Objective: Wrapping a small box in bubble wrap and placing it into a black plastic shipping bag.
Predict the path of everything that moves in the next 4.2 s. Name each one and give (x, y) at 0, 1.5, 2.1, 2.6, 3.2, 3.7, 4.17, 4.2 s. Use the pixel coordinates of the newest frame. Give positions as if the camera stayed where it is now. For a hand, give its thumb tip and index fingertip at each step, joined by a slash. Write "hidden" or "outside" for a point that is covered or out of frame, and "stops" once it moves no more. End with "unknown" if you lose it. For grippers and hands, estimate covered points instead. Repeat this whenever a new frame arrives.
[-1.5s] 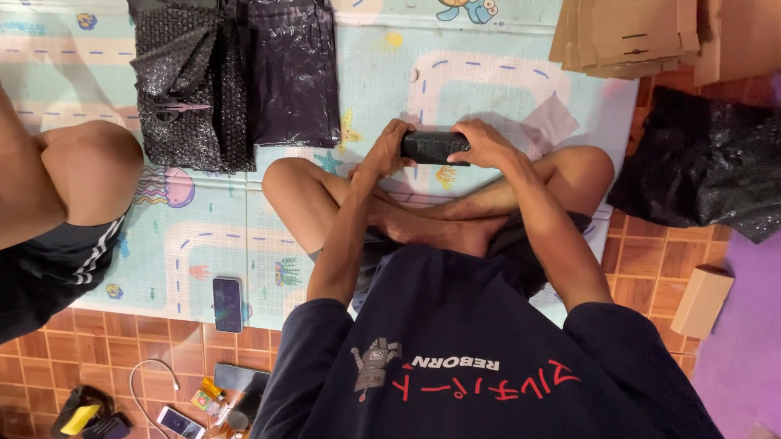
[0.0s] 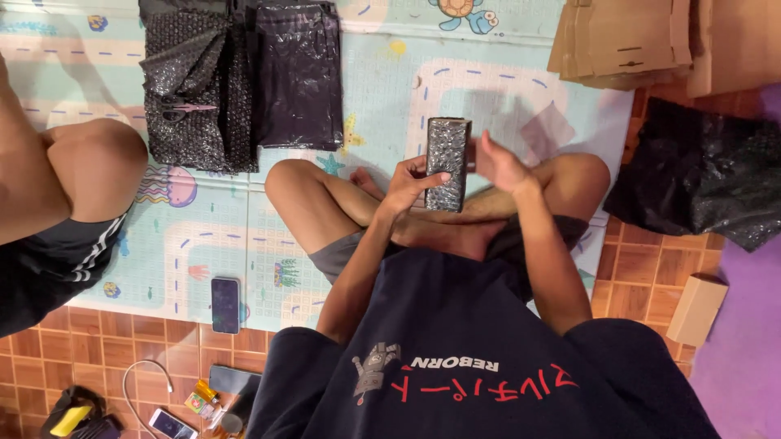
small box in black bubble wrap: (447, 163) (440, 214) (447, 191) (450, 189) (472, 171) (509, 153) (489, 173) (485, 174)
black plastic shipping bag: (299, 76) (299, 76) (299, 76) (299, 76) (430, 106) (432, 113) (407, 110) (407, 110)
left hand: (451, 179)/(445, 165) (427, 182)/(423, 162) (362, 121)/(337, 101) (351, 124)/(326, 106) (363, 141)/(372, 141) (425, 152)/(426, 135) (430, 155)/(419, 135) (430, 158)/(421, 138)
right hand: (484, 130)/(449, 134) (427, 196)/(433, 186) (439, 185)/(452, 175) (446, 179)/(458, 171) (481, 165)/(487, 157) (523, 150)/(527, 148) (497, 165)/(506, 157) (493, 167)/(503, 159)

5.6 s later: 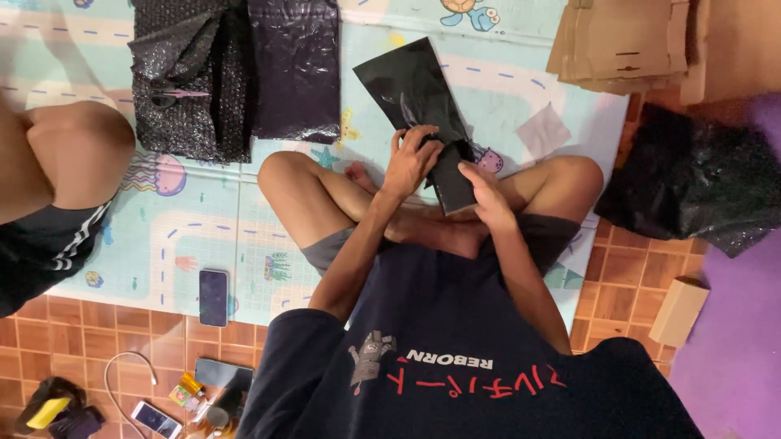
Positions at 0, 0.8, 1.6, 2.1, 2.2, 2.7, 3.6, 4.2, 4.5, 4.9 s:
small box in black bubble wrap: (453, 178) (444, 157) (447, 160) (451, 158) (453, 156) hidden hidden hidden hidden hidden
black plastic shipping bag: (415, 104) (480, 82) (466, 99) (473, 101) (476, 109) (445, 97) (451, 114) (440, 130) stops
left hand: (440, 150)/(439, 148) (438, 108)/(422, 105) (430, 144)/(436, 159) (439, 155)/(441, 166) (441, 161)/(442, 171) (433, 161)/(416, 149) (456, 144)/(428, 123) (429, 116)/(414, 113) stops
right hand: (461, 178)/(461, 159) (461, 153)/(459, 138) (457, 157)/(461, 142) (468, 150)/(474, 147) (468, 146)/(470, 147) (459, 137)/(458, 135) (460, 153)/(455, 141) (467, 164)/(464, 150) (459, 162)/(458, 148) (456, 163)/(455, 147)

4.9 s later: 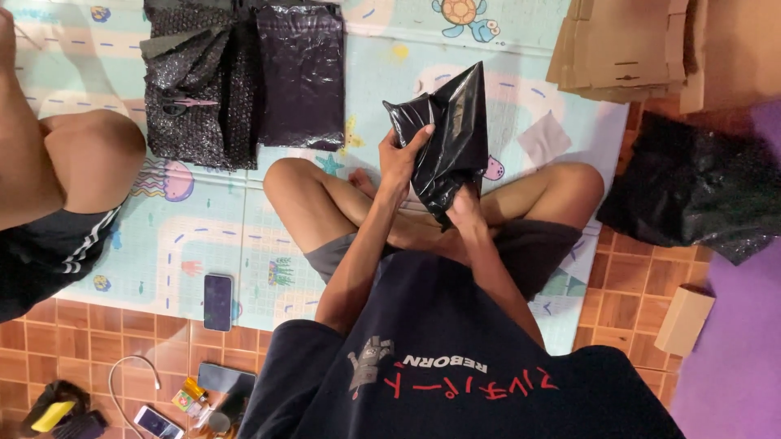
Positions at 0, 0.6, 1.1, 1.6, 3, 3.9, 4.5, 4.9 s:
black plastic shipping bag: (443, 140) (434, 133) (437, 154) (437, 168) (449, 187) (445, 181) (439, 138) (438, 137)
left hand: (440, 123)/(425, 130) (407, 109)/(400, 122) (429, 126)/(418, 129) (442, 137)/(427, 139) (470, 177)/(460, 142) (436, 186)/(434, 141) (438, 147)/(435, 125) (438, 157)/(437, 135)
right hand: (462, 173)/(461, 158) (482, 179)/(482, 164) (473, 179)/(506, 120) (442, 162)/(457, 172) (471, 184)/(474, 159) (473, 180)/(481, 163) (471, 144)/(482, 140) (471, 143)/(482, 138)

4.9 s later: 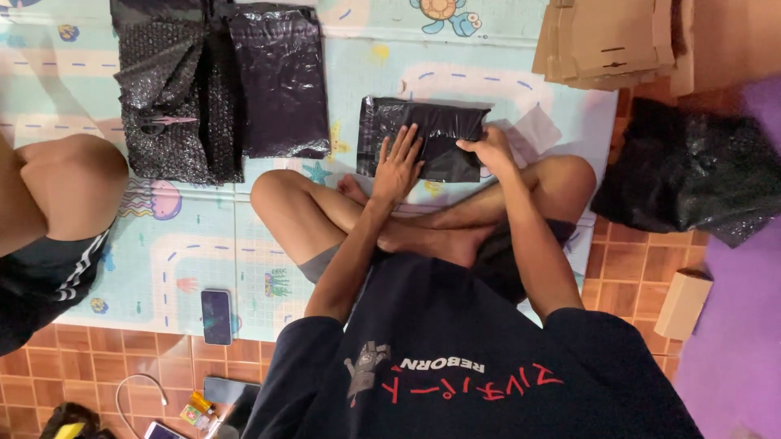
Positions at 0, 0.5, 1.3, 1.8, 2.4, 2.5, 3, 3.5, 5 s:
left hand: (423, 161)/(421, 139) (420, 178)/(428, 152) (390, 135)/(376, 127) (400, 112)/(393, 117) (392, 112)/(388, 116) (393, 112)/(390, 116) (410, 128)/(405, 128) (406, 132)/(407, 129) (411, 137)/(407, 127)
right hand: (456, 143)/(468, 137) (463, 142)/(492, 120) (456, 147)/(456, 129) (456, 145)/(455, 127) (459, 137)/(458, 120) (461, 135)/(463, 116) (463, 138)/(470, 119) (463, 139)/(455, 123) (461, 140)/(455, 112)

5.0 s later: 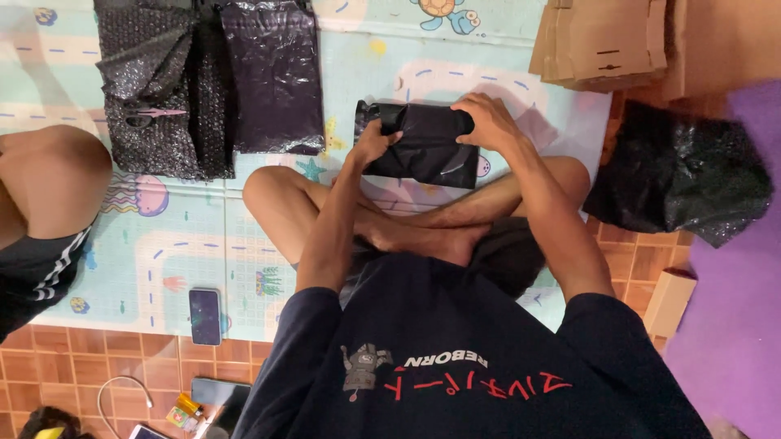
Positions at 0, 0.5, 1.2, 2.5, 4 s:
left hand: (405, 133)/(401, 123) (374, 104)/(358, 102) (434, 136)/(437, 98) (434, 140)/(434, 104) (404, 152)/(408, 126)
right hand: (457, 138)/(452, 108) (459, 139)/(457, 105) (459, 138)/(457, 105) (469, 146)/(470, 110) (461, 161)/(469, 133)

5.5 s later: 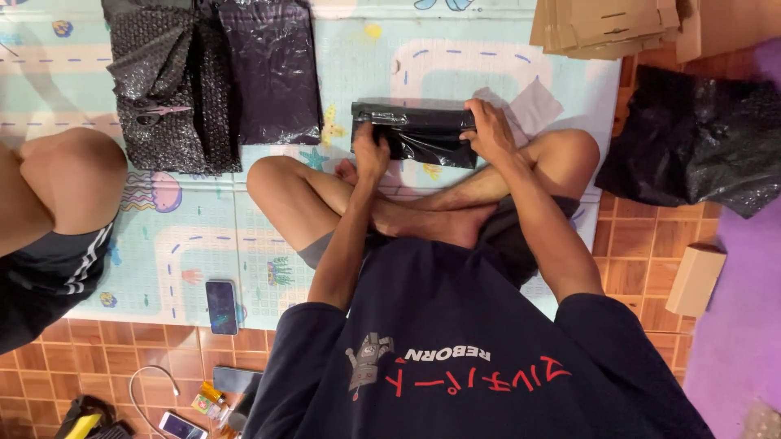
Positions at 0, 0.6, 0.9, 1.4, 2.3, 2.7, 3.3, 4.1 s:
black plastic shipping bag: (415, 134) (417, 129) (416, 124) (414, 113) (417, 109) (417, 113) stops
left hand: (380, 136)/(379, 120) (422, 129)/(438, 101) (418, 125)/(429, 103) (419, 114)/(430, 92) (438, 108)/(442, 87) (431, 124)/(439, 105) (385, 109)/(381, 82) (405, 107)/(402, 88)
right hand: (459, 137)/(465, 108) (460, 133)/(467, 104) (459, 123)/(465, 97) (461, 111)/(454, 84) (454, 114)/(452, 89) (454, 125)/(452, 112) (455, 128)/(451, 116) (453, 132)/(452, 102)

